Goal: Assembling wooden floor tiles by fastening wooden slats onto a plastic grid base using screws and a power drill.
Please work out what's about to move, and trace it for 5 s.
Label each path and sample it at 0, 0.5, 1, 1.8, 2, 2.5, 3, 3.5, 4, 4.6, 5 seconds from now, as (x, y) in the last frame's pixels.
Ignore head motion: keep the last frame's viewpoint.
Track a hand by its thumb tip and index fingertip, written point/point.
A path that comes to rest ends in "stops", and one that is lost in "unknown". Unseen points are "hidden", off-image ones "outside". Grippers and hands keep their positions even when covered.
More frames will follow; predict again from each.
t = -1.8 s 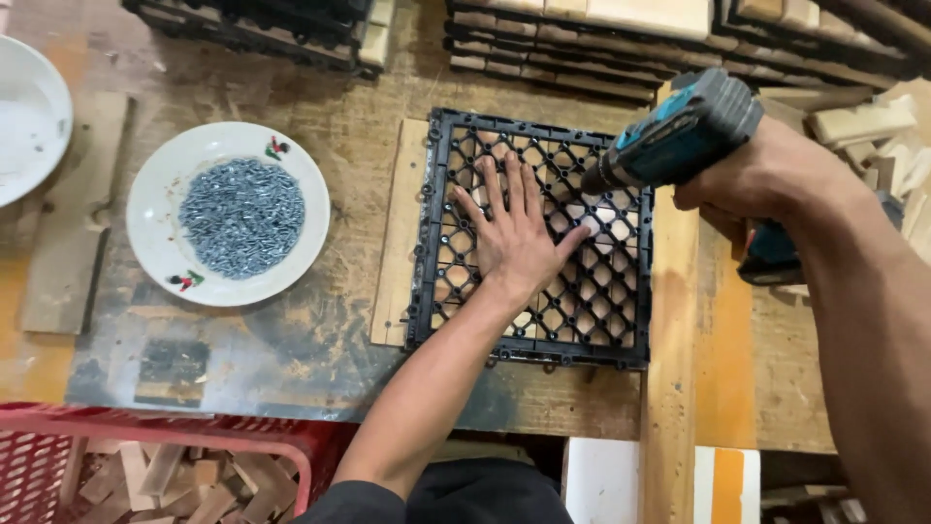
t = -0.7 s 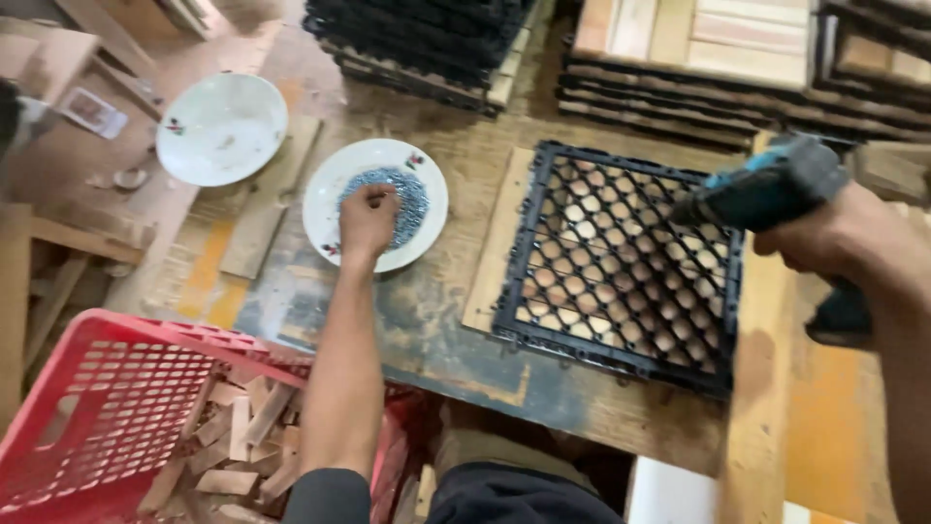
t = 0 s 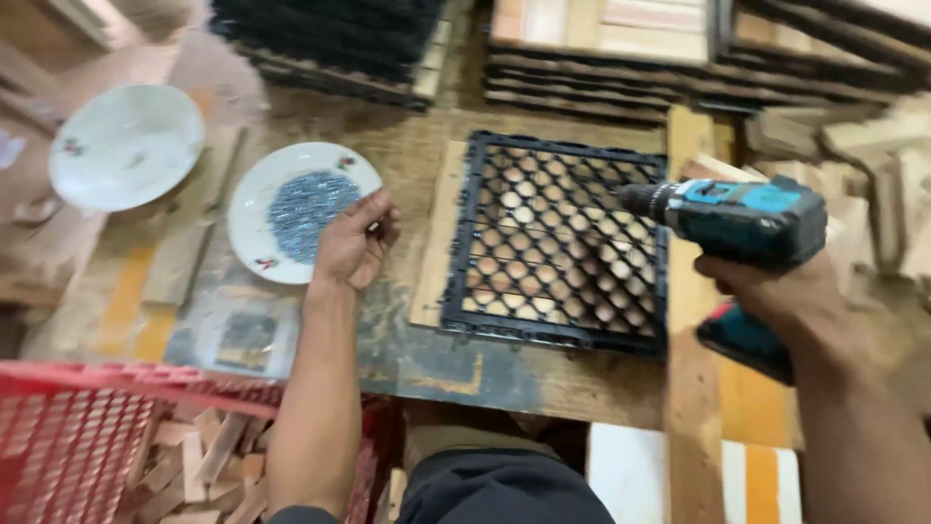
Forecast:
teal cordless drill: (742, 221) (783, 375) (777, 380) (728, 224) (717, 210) (728, 276) (758, 359) (745, 301) (680, 241) (672, 258) (724, 362)
small metal screws: (381, 226) (612, 264) (616, 282) (574, 268) (572, 270) (569, 262) (590, 274) (559, 269) (528, 264) (537, 267) (543, 285)
left hand: (389, 200)/(391, 199) (603, 257)/(610, 263) (609, 271)/(616, 288) (571, 265)/(579, 264) (564, 268)/(575, 256) (560, 253)/(569, 261) (580, 258)/(588, 272) (543, 281)/(560, 261) (524, 262)/(531, 266) (530, 274)/(529, 261) (522, 272)/(535, 281)
right hand: (703, 270)/(721, 253) (711, 382)/(730, 367) (739, 404)/(760, 346) (727, 281)/(731, 250) (722, 263)/(712, 229) (718, 321)/(739, 266) (707, 395)/(723, 328) (707, 341)/(732, 293) (678, 294)/(675, 243) (676, 297)/(675, 261) (662, 388)/(674, 350)

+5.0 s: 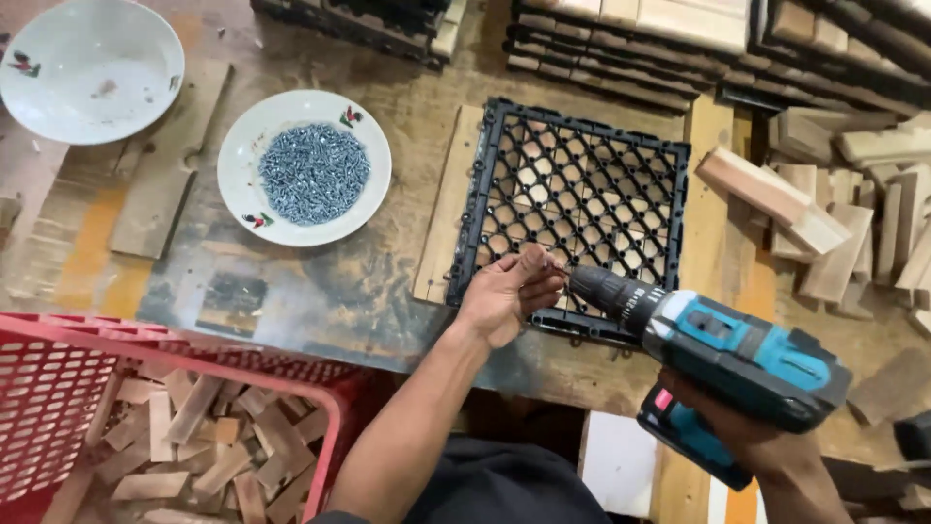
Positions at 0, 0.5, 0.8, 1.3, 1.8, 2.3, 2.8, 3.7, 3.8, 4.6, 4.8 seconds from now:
teal cordless drill: (739, 358) (705, 297) (670, 216) (650, 172) (620, 214) (733, 315) (731, 335) (703, 370) (707, 374) (690, 285) (677, 263)
small metal screws: (557, 266) (553, 241) hidden hidden hidden hidden hidden hidden hidden hidden hidden
small metal screw: hidden hidden hidden hidden hidden hidden hidden (519, 278) (524, 280) (558, 268) (553, 266)
left hand: (538, 251)/(548, 261) (531, 232)/(543, 252) (383, 179)/(369, 173) (332, 183)/(325, 183) (331, 185)/(326, 184) (311, 174)/(298, 180) (322, 184)/(322, 179) (502, 281)/(516, 268) (508, 283)/(523, 273) (569, 317)/(531, 237) (571, 311)/(531, 237)
right hand: (672, 379)/(688, 342) (675, 332)/(682, 266) (652, 273)/(666, 202) (653, 240)/(642, 206) (639, 258)/(640, 238) (678, 346)/(711, 285) (679, 361)/(702, 326) (637, 388)/(661, 337) (644, 393)/(667, 355) (670, 333)/(676, 277) (666, 311)/(657, 263)

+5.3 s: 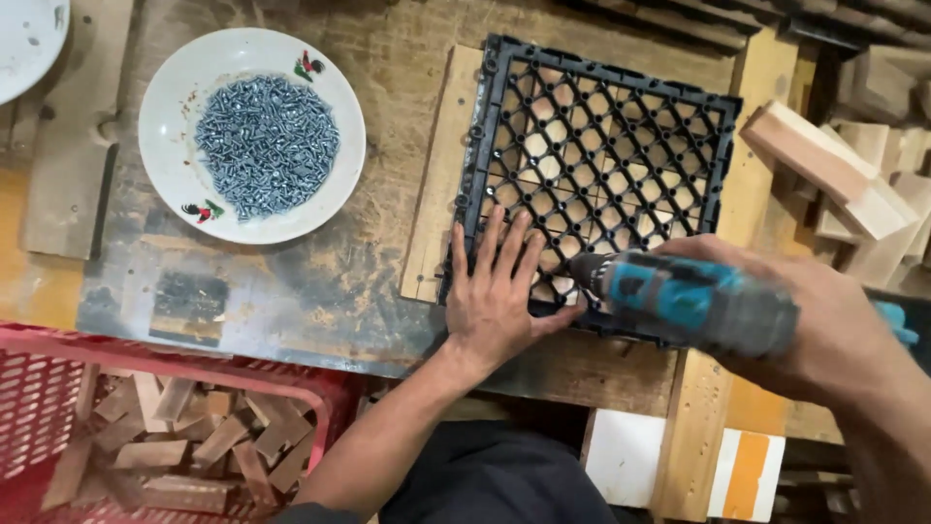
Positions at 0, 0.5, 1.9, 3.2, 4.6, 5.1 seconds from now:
teal cordless drill: (692, 303) (781, 396) (855, 430) stops
black plastic grid tile with wooden slats: (594, 189) (594, 189) (710, 43) (599, 144) (648, 164) (634, 125)
dark brown wooden slat: hidden hidden hidden (478, 190) (530, 201) (474, 224)
left hand: (587, 311)/(540, 233) (541, 332)/(552, 241) (586, 70)/outside (498, 133)/(494, 143) (505, 186)/(525, 170) (486, 255)/(454, 153)
right hand: (682, 328)/(659, 260) (761, 423)/(831, 346) (807, 94)/(844, 67) (714, 176)/(724, 169) (833, 218)/(786, 169) (728, 249)/(760, 163)

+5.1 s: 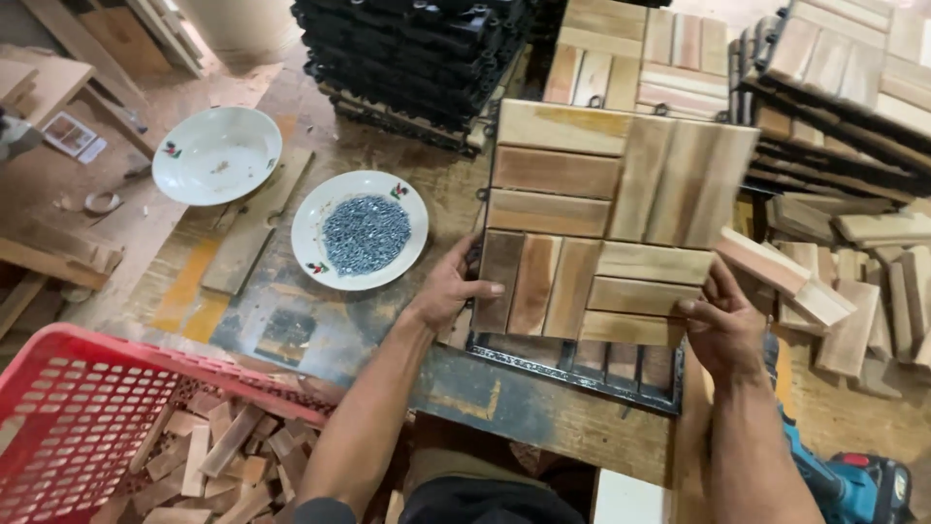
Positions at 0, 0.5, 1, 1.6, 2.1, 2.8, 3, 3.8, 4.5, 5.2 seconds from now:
teal cordless drill: (815, 469) (815, 469) (815, 469) (764, 375) (638, 313) (614, 302) (643, 301) (523, 273) (531, 274) (772, 411)
black plastic grid tile with wooden slats: (608, 226) (656, 168) (579, 264) (574, 264) (572, 258) (572, 258) (572, 258) (572, 258) (572, 258) (595, 255)
dark brown wooden slat: (496, 281) (535, 232) hidden hidden hidden hidden hidden hidden hidden (518, 329)
left hand: (501, 290)/(485, 234) (541, 234)/(537, 186) (549, 345)/(561, 333) (501, 332)/(470, 297) (538, 355)/(530, 313) (538, 352)/(525, 310) (534, 352)/(517, 290) (495, 344)/(486, 284) (506, 321)/(501, 314) (529, 312)/(536, 283)
right hand: (686, 309)/(701, 251) (715, 333)/(734, 279) (798, 516)/(784, 423) (714, 403)/(755, 377) (621, 353)/(625, 308) (618, 347)/(627, 326) (697, 311)/(649, 309) (548, 324)/(539, 290) (559, 331)/(552, 284) (764, 428)/(800, 379)

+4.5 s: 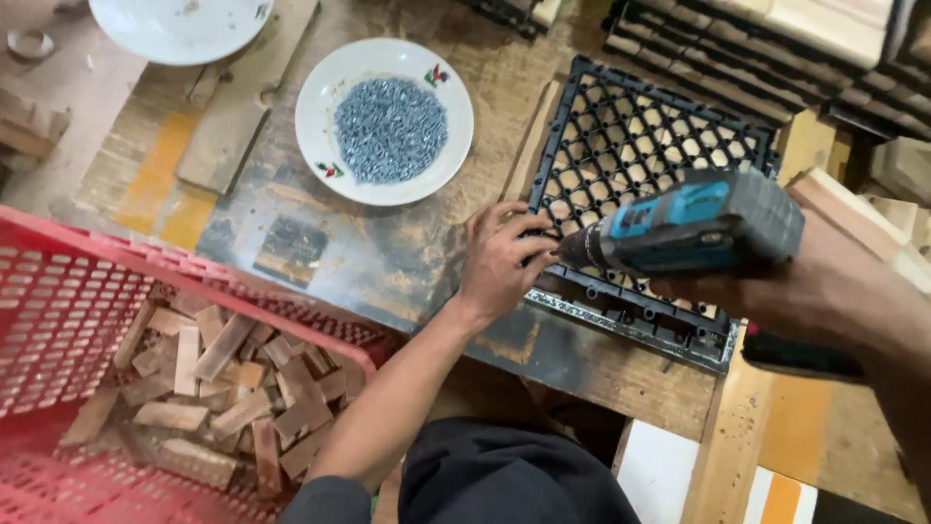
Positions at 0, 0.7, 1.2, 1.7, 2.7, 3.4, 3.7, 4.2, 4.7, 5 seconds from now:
teal cordless drill: (695, 226) (845, 384) (817, 392) stops
black plastic grid tile with wooden slats: (650, 192) (682, 186) (703, 163) (668, 174) (659, 178) (658, 177) (654, 173) (642, 206) (654, 200) (661, 200)
dark brown wooden slat: hidden (604, 279) (604, 279) (607, 456) hidden hidden hidden hidden hidden hidden
pale pinkish wooden slat: (848, 214) (848, 214) (848, 214) (848, 214) (848, 214) (802, 273) (618, 341) (608, 317) (585, 299) (566, 305)
left hand: (562, 255)/(554, 246) (601, 252)/(615, 216) (615, 212)/(606, 179) (570, 239)/(560, 227) (452, 347)/(454, 339) (561, 266)/(583, 218) (563, 242)/(574, 216) (558, 297)/(582, 265) (559, 278)/(579, 258) (564, 273)/(576, 257)
right hand: (666, 290)/(652, 224) (813, 391)/(873, 349) (694, 340)/(704, 295) (618, 444)/(622, 437) (703, 361)/(715, 316) (848, 326)/(833, 333) (672, 359)/(652, 350) (637, 347)/(651, 324) (577, 335)/(608, 299) (593, 315)/(596, 298)

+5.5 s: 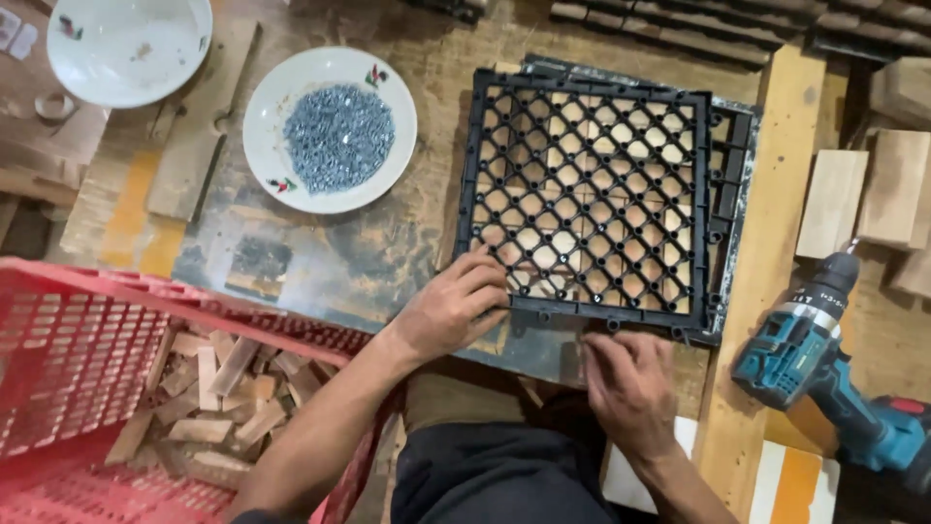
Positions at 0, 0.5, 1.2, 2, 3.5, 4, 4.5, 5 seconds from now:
left hand: (515, 314)/(504, 300) (523, 314)/(498, 283) (517, 318)/(507, 252) (518, 308)/(495, 267) (480, 288)/(467, 267) (504, 303)/(491, 261) (517, 318)/(496, 270) (526, 322)/(511, 240)
right hand: (584, 353)/(592, 338) (612, 330)/(611, 298) (557, 324)/(568, 274) (566, 316)/(567, 273) (593, 328)/(598, 291) (610, 330)/(605, 286) (571, 318)/(571, 264) (617, 325)/(622, 263)

